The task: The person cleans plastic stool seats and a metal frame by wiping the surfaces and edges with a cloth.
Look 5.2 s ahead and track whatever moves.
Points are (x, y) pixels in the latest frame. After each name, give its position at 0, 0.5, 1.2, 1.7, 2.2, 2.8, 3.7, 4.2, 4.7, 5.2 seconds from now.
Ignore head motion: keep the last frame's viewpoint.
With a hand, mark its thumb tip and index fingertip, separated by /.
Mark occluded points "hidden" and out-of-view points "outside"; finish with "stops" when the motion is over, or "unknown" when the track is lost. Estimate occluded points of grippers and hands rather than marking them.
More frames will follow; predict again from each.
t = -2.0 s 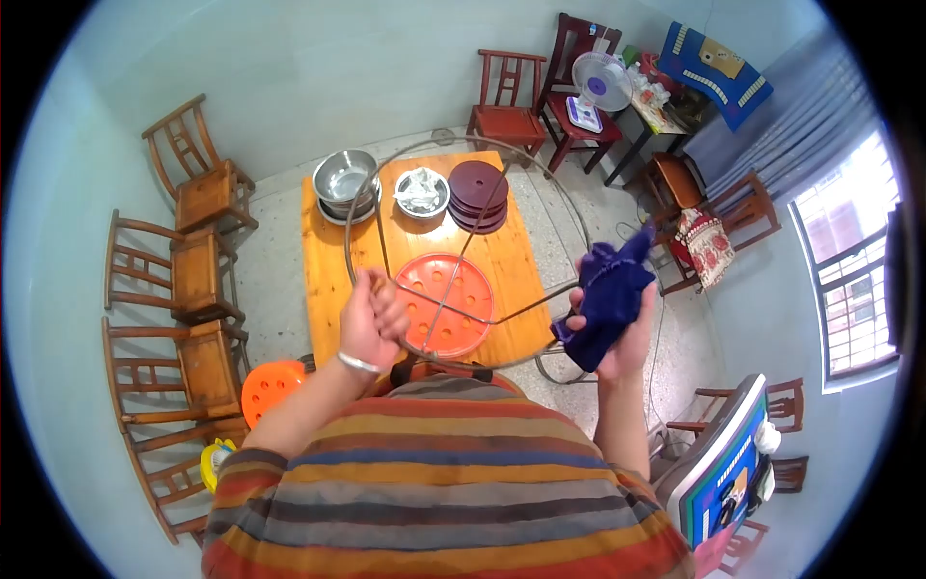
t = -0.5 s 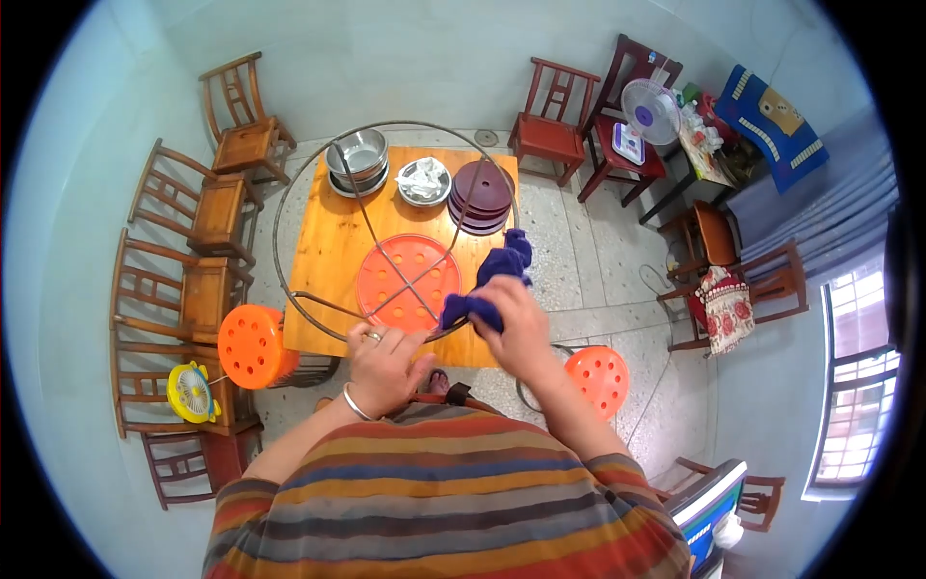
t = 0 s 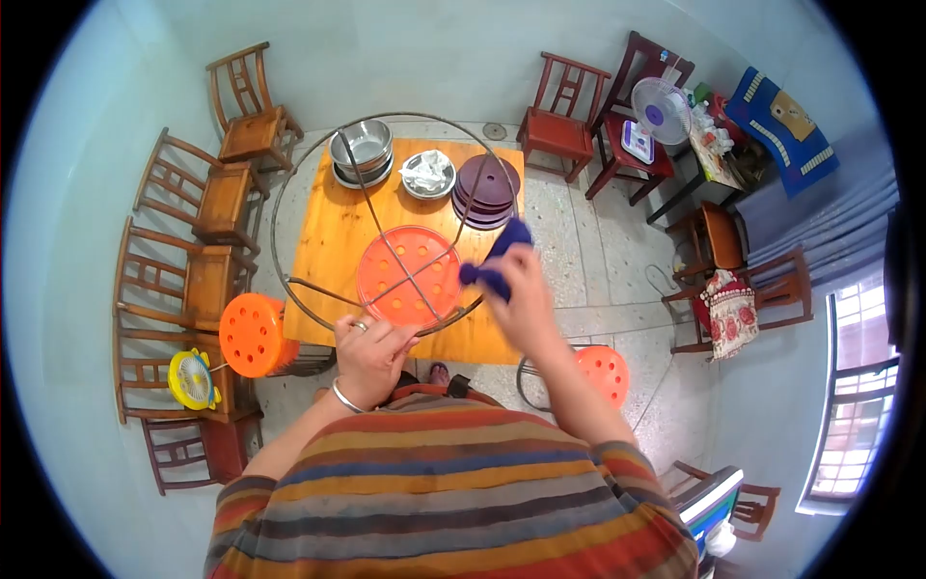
orange stool with metal frame: (409, 272) (409, 272) (401, 267) (394, 272) (404, 265) (401, 262) (385, 273) (382, 282) (374, 274) (371, 263)
dark blue cloth: (499, 258) (500, 192) (510, 211) (480, 301) (466, 298) (473, 313) (514, 230) (468, 281) (458, 302) (457, 316)
left hand: (412, 342)/(412, 333) (412, 340)/(413, 333) (408, 341)/(409, 332) (304, 286)/(298, 272) (423, 340)/(419, 324) (415, 335)/(418, 323) (413, 344)/(411, 334) (352, 325)/(346, 312) (411, 342)/(409, 332) (411, 346)/(410, 334)
right hand: (482, 288)/(489, 268) (495, 183)/(505, 165) (502, 204)/(514, 187) (481, 288)/(499, 267) (465, 315)/(472, 291) (483, 315)/(498, 294) (495, 188)/(502, 154) (477, 234)/(508, 202) (464, 276)/(467, 256) (454, 308)/(471, 277)

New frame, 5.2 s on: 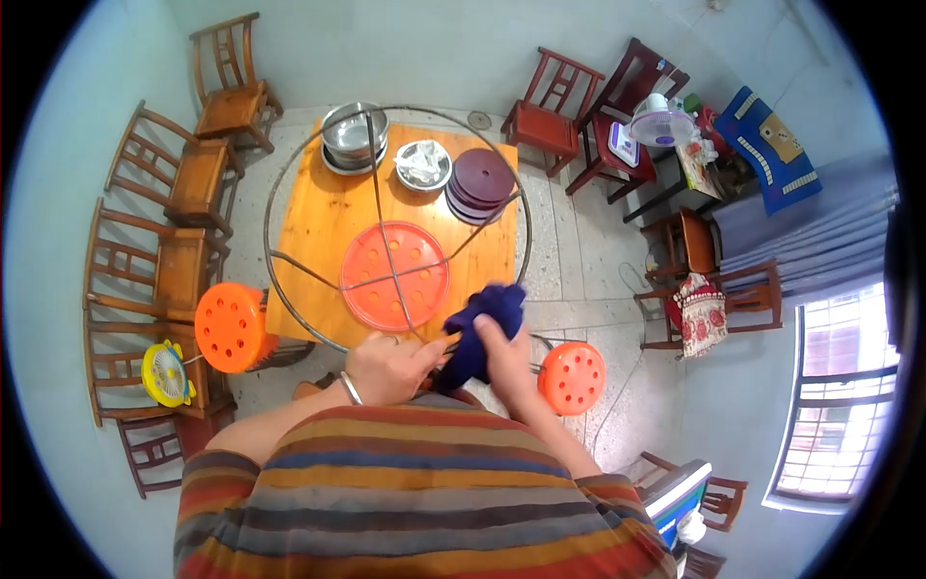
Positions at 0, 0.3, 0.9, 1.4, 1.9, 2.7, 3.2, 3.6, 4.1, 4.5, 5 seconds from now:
orange stool with metal frame: (394, 272) (396, 275) (392, 258) (401, 256) (401, 249) (405, 241) (391, 249) (394, 248) stops
dark blue cloth: (479, 327) (512, 249) (438, 313) (478, 292) (519, 236) (473, 298) (495, 237) (455, 294) (489, 246) (499, 240) (488, 259)
left hand: (438, 361)/(437, 349) (418, 362)/(422, 348) (407, 325)/(401, 309) (419, 319)/(406, 316) (426, 316)/(410, 319) (432, 315)/(411, 317) (337, 320)/(320, 314) (410, 318)/(406, 311) stops
right hand: (478, 320)/(493, 288) (517, 217)/(519, 205) (437, 298)/(448, 275) (505, 277)/(479, 268) (535, 214)/(512, 214) (487, 269)/(487, 248) (505, 212)/(497, 202) (459, 279)/(459, 261) (495, 226)/(498, 216) (523, 195)/(535, 192) (521, 215)/(531, 202)

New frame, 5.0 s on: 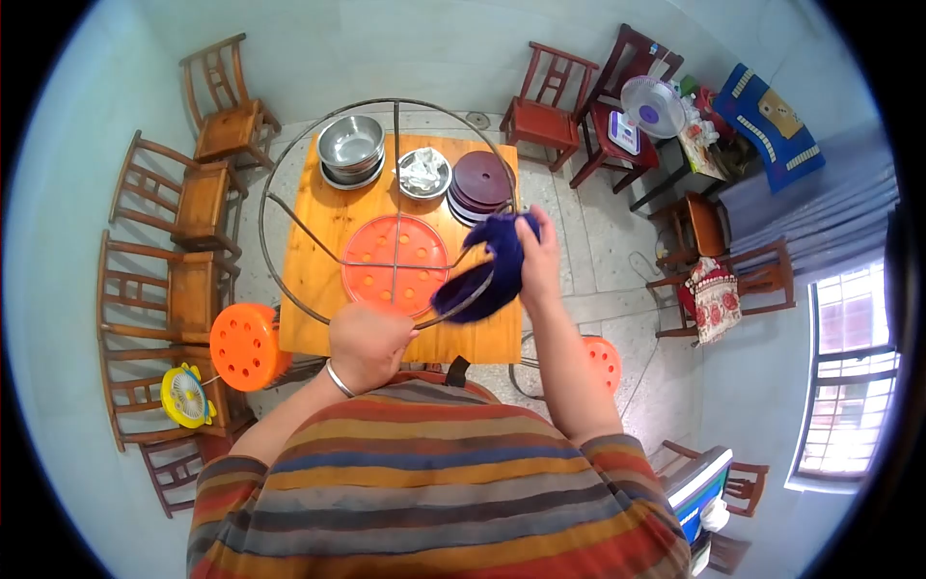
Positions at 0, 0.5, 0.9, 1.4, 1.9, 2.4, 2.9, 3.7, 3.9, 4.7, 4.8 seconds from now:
orange stool with metal frame: (395, 262) (395, 262) (407, 268) (405, 266) (408, 263) (416, 263) (407, 261) (402, 263) (399, 265) (393, 276) (398, 279)
dark blue cloth: (489, 268) (491, 271) (495, 308) (505, 340) (511, 271) (508, 310) (514, 255) (524, 248) (478, 293) (472, 300) (457, 329)
left hand: (412, 333)/(409, 326) (411, 334)/(404, 333) (358, 335)/(359, 331) (408, 341)/(399, 337) (408, 339)/(390, 342) (411, 345)/(391, 346) (405, 341)/(384, 343) (322, 309)/(313, 302) (359, 331)/(357, 316) (408, 347)/(395, 333) (409, 344)/(393, 337)
right hand: (518, 222)/(529, 207) (509, 218)/(528, 198) (505, 282)/(508, 260) (537, 301)/(513, 295) (525, 233)/(511, 234) (526, 280)/(527, 271) (520, 264)/(519, 251) (501, 265)/(499, 253) (489, 280)/(491, 265) (458, 328)/(445, 315) (463, 337)/(445, 324)

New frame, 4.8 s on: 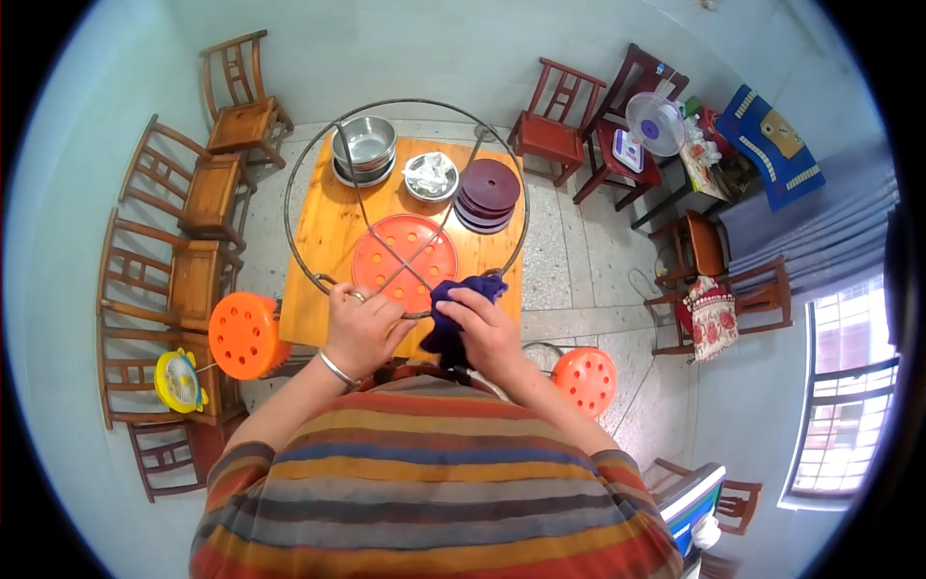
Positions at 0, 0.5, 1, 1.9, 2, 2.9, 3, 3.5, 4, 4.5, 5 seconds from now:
orange stool with metal frame: (405, 261) (419, 267) (425, 275) (420, 289) (421, 280) (426, 264) (430, 265) (448, 270) (489, 254) (489, 254) (473, 265)
dark blue cloth: (459, 311) (521, 269) (479, 359) (486, 348) (496, 333) (513, 290) (503, 318) (498, 333) (533, 296) (537, 290) (513, 280)
left hand: (411, 324)/(396, 316) (413, 327)/(393, 328) (426, 321)/(409, 324) (256, 240)/(263, 257) (259, 257)/(267, 273) (278, 248)/(283, 268) (277, 247)/(283, 267) (324, 227)/(326, 195) (513, 310)/(518, 298) (480, 203)/(480, 189) (454, 273)/(440, 273)
right hand: (464, 320)/(447, 305) (516, 264)/(521, 249) (479, 338)/(478, 333) (488, 313)/(493, 302) (495, 294)/(498, 287) (497, 299)/(515, 290) (488, 324)/(504, 315) (489, 326)/(497, 321) (542, 308)/(547, 287) (545, 290)/(549, 275) (516, 262)/(520, 258)

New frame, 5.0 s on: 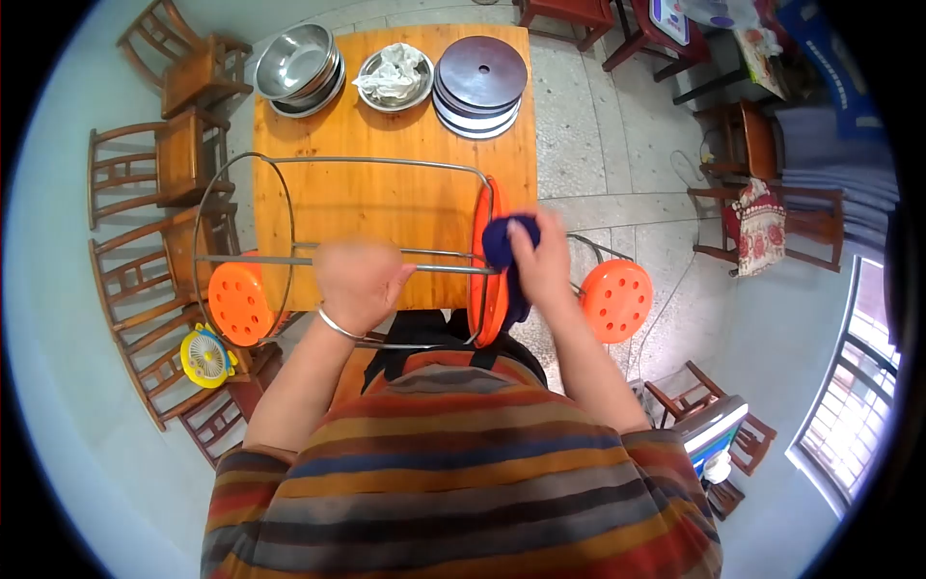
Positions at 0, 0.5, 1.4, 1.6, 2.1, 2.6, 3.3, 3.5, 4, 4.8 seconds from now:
orange stool with metal frame: (434, 263) (415, 257) (419, 242) (417, 231) (424, 239) (423, 229) (448, 249) (450, 262) (443, 267) (426, 242)
dark blue cloth: (508, 253) (496, 259) (493, 295) (495, 246) (479, 178) (510, 210) (521, 256) (500, 178) (509, 248) (503, 227)
left hand: (412, 268)/(390, 273) (418, 272)/(388, 271) (417, 324)/(399, 323) (414, 305)/(398, 309) (422, 308)/(408, 293) (395, 187)/(369, 189) (443, 261)/(419, 263) (446, 292)/(420, 296) (449, 321)/(425, 321) (449, 329)/(436, 327)
right hand: (512, 227)/(519, 214) (496, 271)/(510, 243) (490, 308)/(500, 281) (490, 257)/(500, 229) (484, 183)/(491, 157) (511, 222)/(523, 188) (531, 237)/(546, 203) (498, 168)/(503, 148) (508, 212)/(515, 188) (509, 220)/(507, 187)

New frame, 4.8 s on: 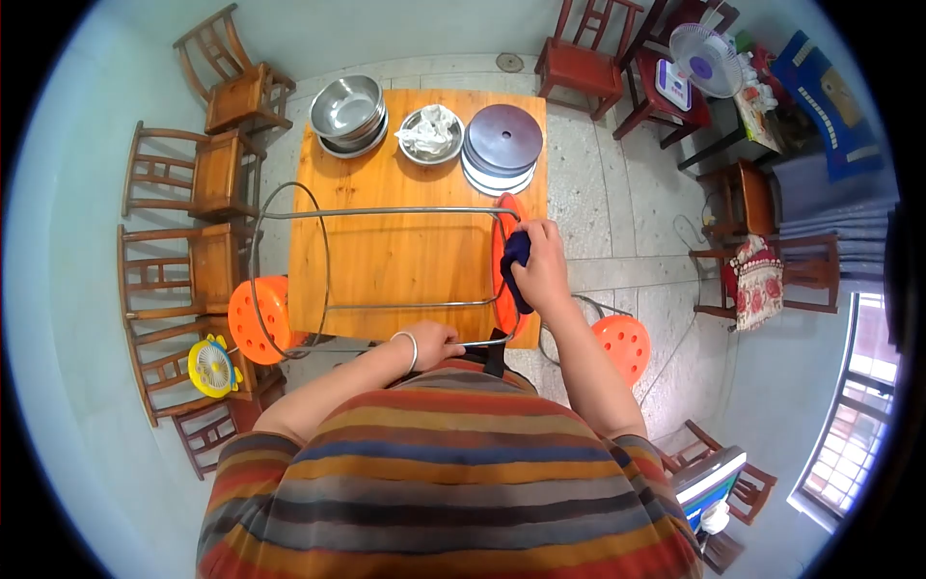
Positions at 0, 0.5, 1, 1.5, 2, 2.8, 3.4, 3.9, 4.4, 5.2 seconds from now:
orange stool with metal frame: (451, 271) (465, 272) (467, 282) (474, 282) (475, 290) (463, 283) (132, 356) (132, 355) (192, 346) (249, 326)
dark blue cloth: (515, 262) (521, 320) (520, 225) (546, 307) (542, 245) (554, 330) (457, 323) (358, 324) (341, 328) (360, 326)
left hand: (462, 350)/(451, 350) (454, 239)/(443, 240) (460, 255)/(436, 256) (479, 353)/(459, 349) (475, 362)/(461, 359) (437, 304)/(437, 271) (125, 435)/(118, 388) (134, 399)/(132, 375) (177, 389)/(178, 371) (243, 361)/(249, 357)
right hand: (521, 257)/(521, 229) (521, 336)/(521, 308) (515, 210)/(522, 206) (547, 317)/(561, 288) (541, 229)/(536, 222) (571, 325)/(568, 310) (464, 297)/(457, 297) (352, 315)/(354, 307) (340, 322)/(339, 311) (361, 324)/(359, 308)

